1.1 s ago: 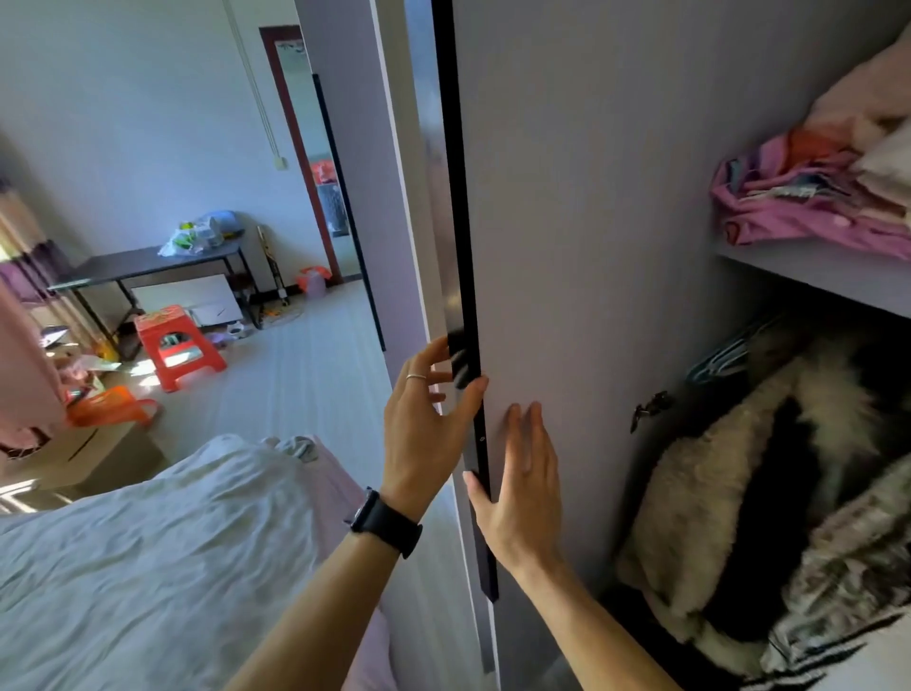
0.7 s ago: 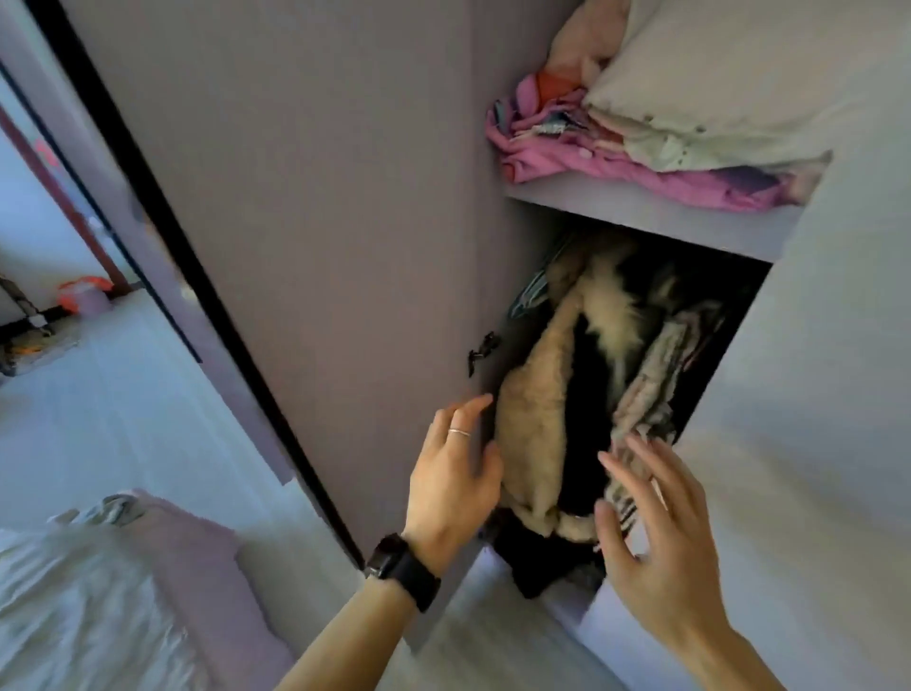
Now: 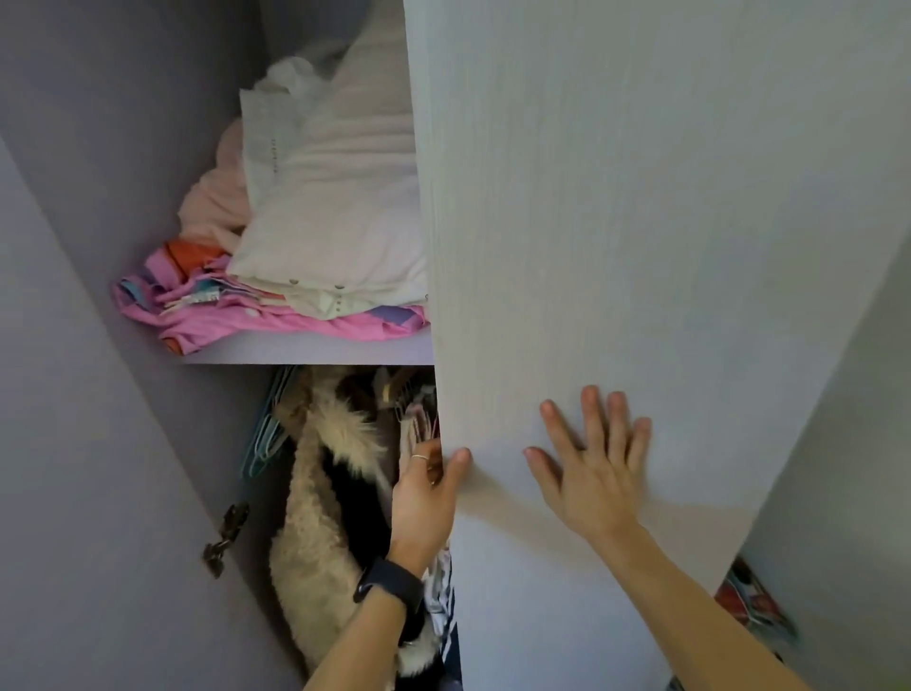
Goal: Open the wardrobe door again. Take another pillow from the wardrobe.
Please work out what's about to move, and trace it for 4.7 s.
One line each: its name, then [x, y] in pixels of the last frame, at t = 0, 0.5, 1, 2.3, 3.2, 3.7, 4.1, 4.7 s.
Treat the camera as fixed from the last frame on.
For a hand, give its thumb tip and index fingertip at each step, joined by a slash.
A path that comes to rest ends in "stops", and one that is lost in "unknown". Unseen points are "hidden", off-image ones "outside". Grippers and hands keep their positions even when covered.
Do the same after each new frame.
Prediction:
plain pale wardrobe door: [626, 313] [595, 414] [839, 690] outside stops
pale pink pillow with bow patch: [356, 185] [356, 185] [356, 185] [356, 185] [356, 185] [462, 103] [451, 92] [625, 196]
left hand: [463, 452]/[456, 448] [447, 555]/[461, 551] outside [529, 593]/[548, 534] [412, 63]/[397, 30] [435, 61]/[383, 37] [411, 31]/[393, 38] [557, 150]/[544, 175]
right hand: [534, 444]/[553, 394] [534, 547]/[583, 498] outside [610, 619]/[610, 583] [549, 75]/[585, 67] [517, 81]/[572, 59] [534, 40]/[560, 4] [873, 62]/outside

